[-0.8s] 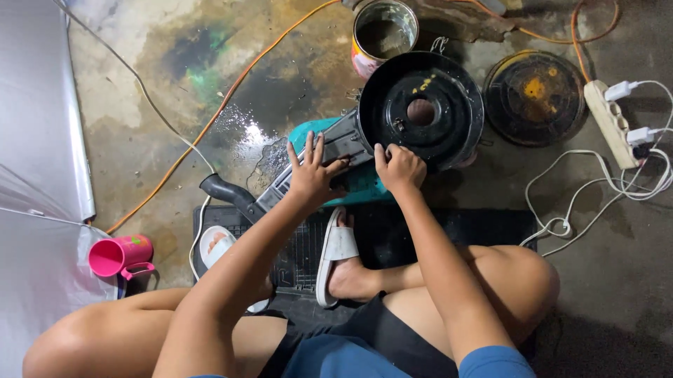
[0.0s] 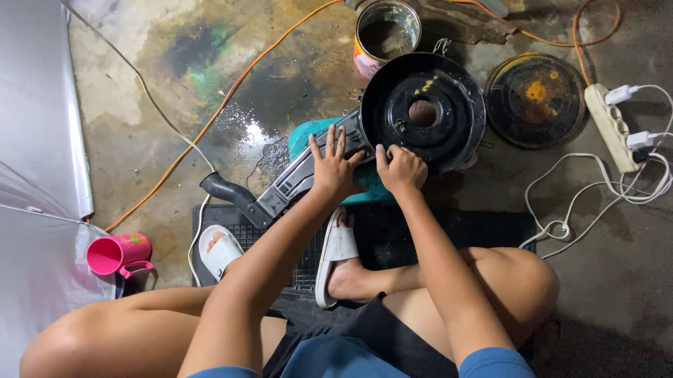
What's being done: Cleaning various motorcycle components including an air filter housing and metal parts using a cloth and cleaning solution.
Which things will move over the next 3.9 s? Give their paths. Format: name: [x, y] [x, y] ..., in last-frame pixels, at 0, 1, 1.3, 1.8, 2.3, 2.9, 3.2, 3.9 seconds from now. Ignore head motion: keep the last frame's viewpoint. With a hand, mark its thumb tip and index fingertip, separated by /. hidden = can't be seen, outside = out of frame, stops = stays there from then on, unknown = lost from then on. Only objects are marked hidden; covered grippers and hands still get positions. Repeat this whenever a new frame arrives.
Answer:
black air filter housing with intake snorkel: [406, 125] [407, 128] [407, 128] [407, 129] [404, 128] [423, 128] stops
small dark reddish scrubbing cloth: [360, 153] [363, 156] [363, 157] [366, 158] [362, 152] [378, 131] [414, 99] [434, 106]
left hand: [366, 190]/[364, 152] [370, 197]/[364, 151] [371, 196]/[364, 151] [369, 199]/[365, 153] [359, 176]/[360, 146] [380, 138]/[381, 125] [412, 104]/[415, 77] [352, 156]/[338, 132]
right hand: [381, 148]/[391, 163] [380, 148]/[392, 164] [380, 150]/[392, 165] [383, 149]/[393, 165] [381, 148]/[391, 165] [392, 133]/[399, 126] [420, 117]/[418, 101] [440, 114]/[438, 113]

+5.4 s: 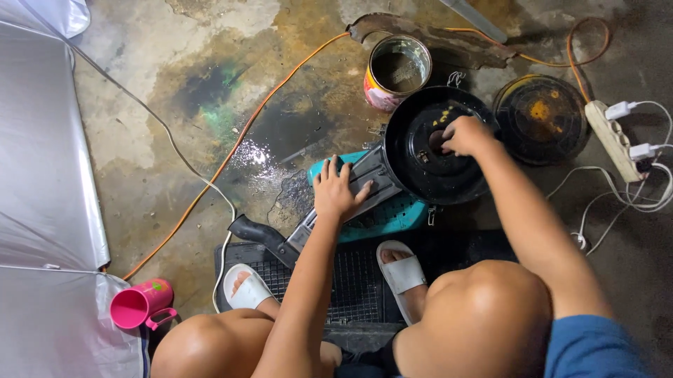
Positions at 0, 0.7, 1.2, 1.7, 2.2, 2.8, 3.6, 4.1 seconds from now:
small dark reddish scrubbing cloth: [440, 140] [416, 191] [390, 197] [396, 195] [406, 190] [401, 194] [408, 187] [409, 190]
left hand: [370, 186]/[349, 165] [383, 184]/[366, 165] [380, 185]/[365, 170] [379, 180]/[366, 167] [381, 182]/[368, 167] [385, 181]/[373, 165] [392, 184]/[378, 161] [392, 187]/[380, 160]
right hand: [447, 147]/[446, 138] [424, 196]/[428, 204] [393, 203]/[394, 226] [398, 198]/[394, 227] [407, 192]/[404, 219] [401, 194]/[400, 224] [409, 192]/[401, 214] [408, 193]/[405, 218]

